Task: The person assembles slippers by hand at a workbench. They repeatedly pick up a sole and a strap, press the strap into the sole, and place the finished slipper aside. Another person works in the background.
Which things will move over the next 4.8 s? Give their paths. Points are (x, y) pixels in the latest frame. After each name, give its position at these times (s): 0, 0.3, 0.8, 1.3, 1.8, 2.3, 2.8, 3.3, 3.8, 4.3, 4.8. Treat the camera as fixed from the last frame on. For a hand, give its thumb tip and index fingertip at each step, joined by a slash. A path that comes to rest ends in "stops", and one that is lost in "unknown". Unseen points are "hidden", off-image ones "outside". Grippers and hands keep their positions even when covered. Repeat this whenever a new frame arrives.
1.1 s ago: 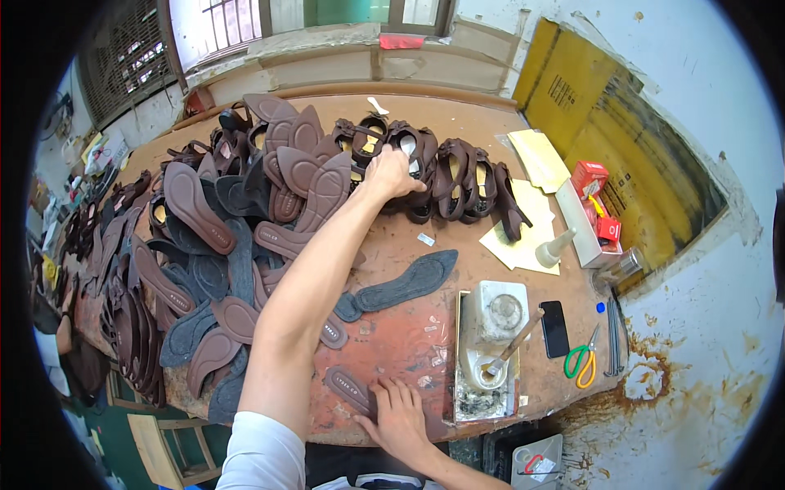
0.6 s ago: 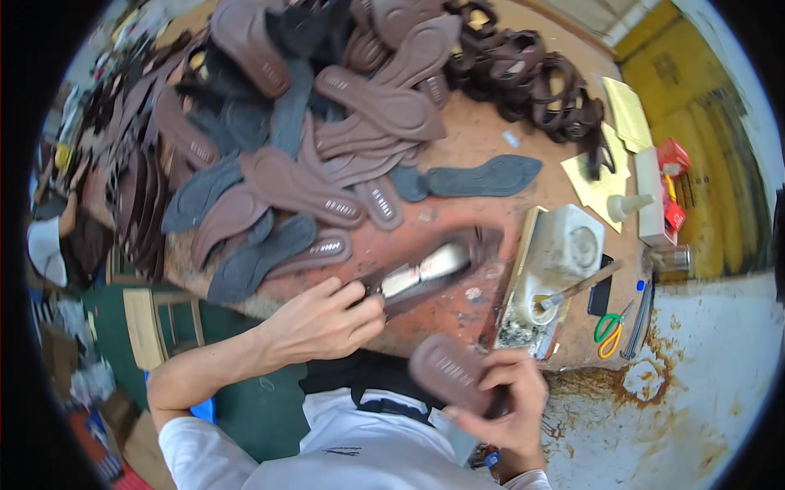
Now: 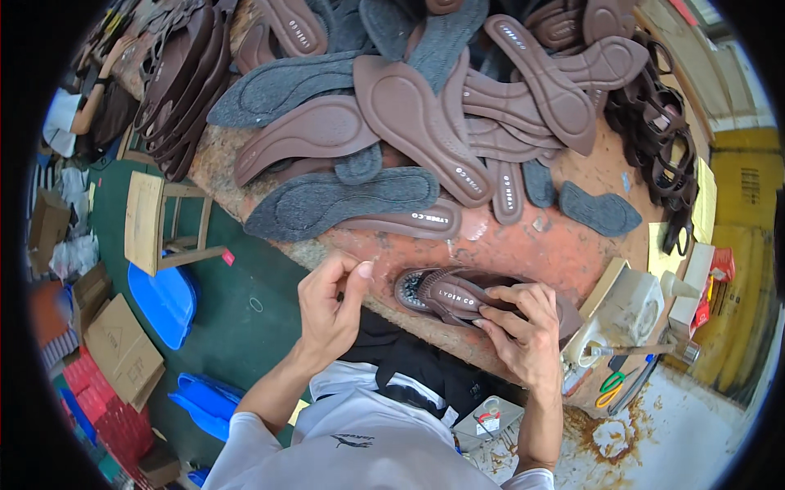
brown slingback shoe with bow: (481, 301) (474, 299) (479, 298) (474, 296) (513, 286) (518, 279) (522, 281) (499, 291) (184, 65) (175, 54) (175, 54)
brown insole with gray underside: (485, 303) (471, 303) (467, 302) (470, 301) (493, 310) (506, 291) (510, 287) hidden hidden hidden hidden
brown slingback shoe with flower: (642, 55) (642, 55) (642, 55) (642, 55) (642, 55) (642, 55) (642, 55) (642, 55) (642, 55) (642, 55) (629, 40)
brown insole with gray underside: (542, 81) (542, 81) (542, 81) (542, 81) (542, 81) (542, 81) (542, 81) (542, 81) (538, 75) (636, 127) (477, 314)
left hand: (369, 273)/(362, 274) (397, 279)/(391, 275) (408, 293)/(400, 257) (402, 291)/(405, 267) (459, 362)/(470, 338) (470, 362)/(473, 335) (481, 357)/(482, 336) (463, 353)/(463, 333) (179, 101)/(177, 80) (310, 150)/(317, 109) (624, 53)/(632, 26)
right hand: (483, 326)/(486, 311) (469, 327)/(470, 311) (459, 325)/(461, 308) (488, 311)/(529, 289) (477, 328)/(496, 306) (448, 311)/(512, 274) (457, 289)/(515, 267) (477, 310)/(506, 264) (527, 100)/(561, 74) (585, 162)/(615, 140) (443, 314)/(487, 295)

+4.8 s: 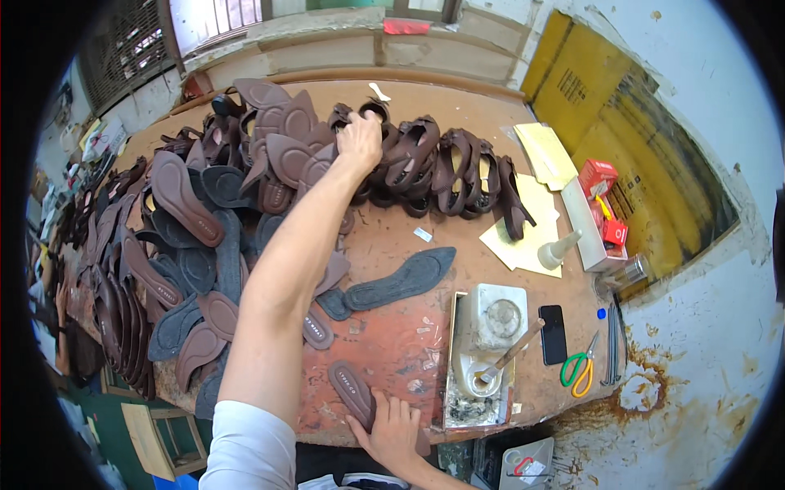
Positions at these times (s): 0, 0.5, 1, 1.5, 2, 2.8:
brown slingback shoe with flower: (372, 130) (384, 369) (370, 406) (377, 407) (381, 412) (413, 385)
brown insole with gray underside: (372, 408) (423, 450) (404, 413) (367, 409) (365, 412) (395, 405)
left hand: (375, 143)/(365, 118) (331, 399)/(324, 378) (302, 394)/(299, 387) (313, 414)/(309, 403) (333, 419)/(315, 400) (414, 458)/(412, 437)
right hand: (352, 419)/(375, 392) (418, 481)/(450, 460) (426, 436)/(428, 415) (389, 423)/(381, 413) (388, 425)/(388, 396) (370, 461)/(388, 417)

